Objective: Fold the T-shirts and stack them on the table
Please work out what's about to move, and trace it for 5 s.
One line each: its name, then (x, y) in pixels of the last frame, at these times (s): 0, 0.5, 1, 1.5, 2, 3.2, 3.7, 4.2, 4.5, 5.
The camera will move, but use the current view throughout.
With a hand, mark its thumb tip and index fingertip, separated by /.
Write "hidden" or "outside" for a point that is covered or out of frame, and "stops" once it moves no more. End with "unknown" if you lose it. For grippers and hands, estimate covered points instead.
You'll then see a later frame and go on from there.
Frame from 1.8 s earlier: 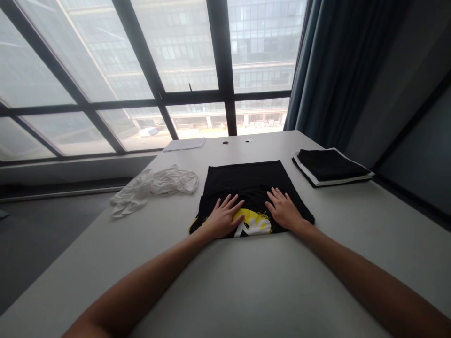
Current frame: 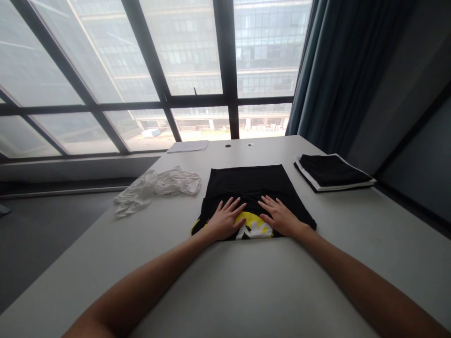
right hand: (261, 215)/(258, 202) (274, 204)/(275, 194) (274, 205)/(275, 195) (262, 213)/(260, 200) (275, 203)/(278, 192) (275, 202)/(278, 194) (267, 208)/(264, 198) (279, 200)/(281, 192) (266, 210)/(262, 199) (275, 204)/(274, 194)

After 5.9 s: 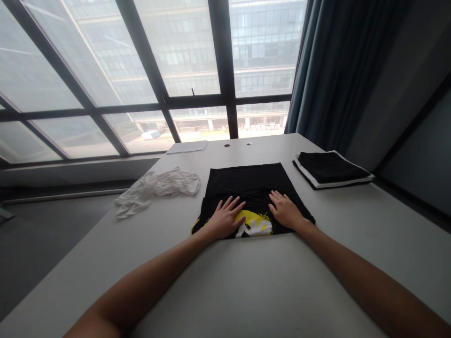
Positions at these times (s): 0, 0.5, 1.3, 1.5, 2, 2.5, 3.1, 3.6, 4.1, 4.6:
right hand: (270, 205)/(268, 195) (278, 199)/(278, 190) (272, 202)/(274, 192) unknown

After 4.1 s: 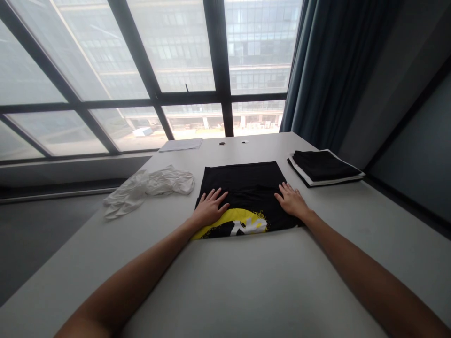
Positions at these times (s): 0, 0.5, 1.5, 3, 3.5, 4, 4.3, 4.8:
black T-shirt with yellow and white print: (246, 198) (246, 198) (246, 198) (244, 209) (245, 235) (249, 219) (248, 217) (245, 217)
right hand: (276, 194)/(279, 185) (260, 207)/(257, 195) (265, 204)/(261, 193) (315, 230)/(307, 232) (324, 209)/(319, 209) (284, 188)/(282, 187) (281, 185)/(279, 184) (265, 191)/(263, 184)

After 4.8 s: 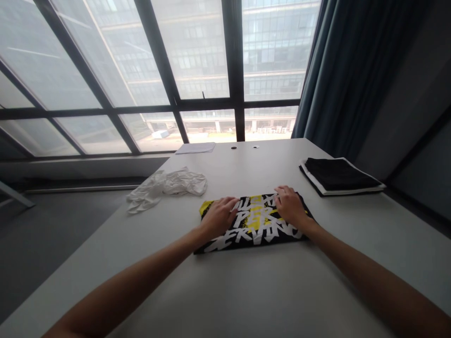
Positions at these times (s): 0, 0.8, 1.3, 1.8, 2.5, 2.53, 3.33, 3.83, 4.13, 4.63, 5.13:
left hand: (236, 210)/(240, 200) (244, 215)/(244, 202) (243, 210)/(243, 198) (252, 224)/(253, 208) (253, 224)/(252, 209) (253, 225)/(253, 209) (220, 198)/(219, 192) (214, 207)/(207, 204) (214, 207)/(211, 197) (207, 215)/(214, 208) (211, 210)/(214, 207)
right hand: (276, 197)/(274, 190) (272, 205)/(274, 194) (274, 202)/(272, 191) (261, 214)/(261, 201) (280, 202)/(281, 192) (280, 202)/(281, 192) (281, 202)/(281, 193) (281, 202)/(281, 193) (281, 202)/(280, 192) (251, 230)/(244, 215) (252, 229)/(244, 214)

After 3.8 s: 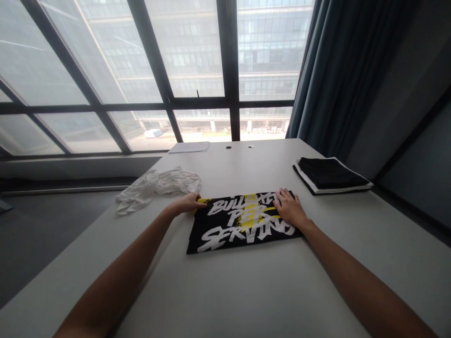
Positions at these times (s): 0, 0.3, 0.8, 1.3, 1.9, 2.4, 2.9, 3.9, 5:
black T-shirt with yellow and white print: (249, 221) (249, 220) (249, 219) (249, 220) (263, 217) (268, 217) (268, 209) (281, 213) (281, 214)
left hand: (208, 206)/(201, 204) (208, 207)/(205, 197) (201, 215)/(208, 207) (205, 209)/(208, 206) (233, 200)/(241, 190) (253, 235)/(259, 208) (250, 238)/(261, 235) (258, 240)/(269, 239) (264, 209)/(263, 196)
right hand: (275, 201)/(275, 192) (275, 200)/(274, 191) (245, 229)/(238, 214) (246, 228)/(239, 213) (246, 208)/(241, 210) (252, 203)/(253, 204) (266, 196)/(264, 187) (297, 203)/(292, 195) (267, 213)/(267, 200)

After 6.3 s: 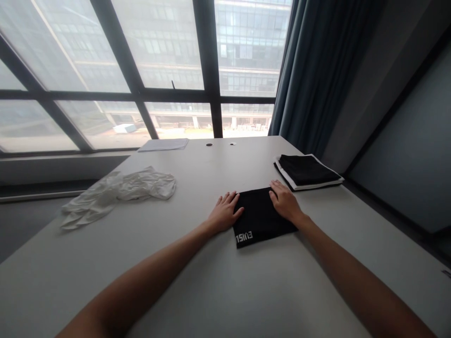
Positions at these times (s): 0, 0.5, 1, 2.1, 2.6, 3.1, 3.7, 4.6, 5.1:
black T-shirt with yellow and white print: (259, 215) (259, 215) (262, 212) (289, 186) (304, 145) (306, 153) (307, 165) (302, 167) (302, 167)
left hand: (243, 207)/(240, 194) (251, 213)/(256, 202) (267, 255)/(278, 231) (262, 230)/(273, 223) (259, 225)/(269, 216) (256, 223)/(266, 214) (257, 224)/(267, 215) (258, 226)/(270, 223) (257, 227)/(268, 227)
right hand: (270, 192)/(268, 184) (286, 190)/(284, 192) (277, 198)/(284, 202) (294, 170)/(289, 161) (316, 133)/(315, 130) (318, 141)/(314, 140) (321, 157)/(323, 153) (302, 159)/(305, 153) (305, 158)/(310, 157)

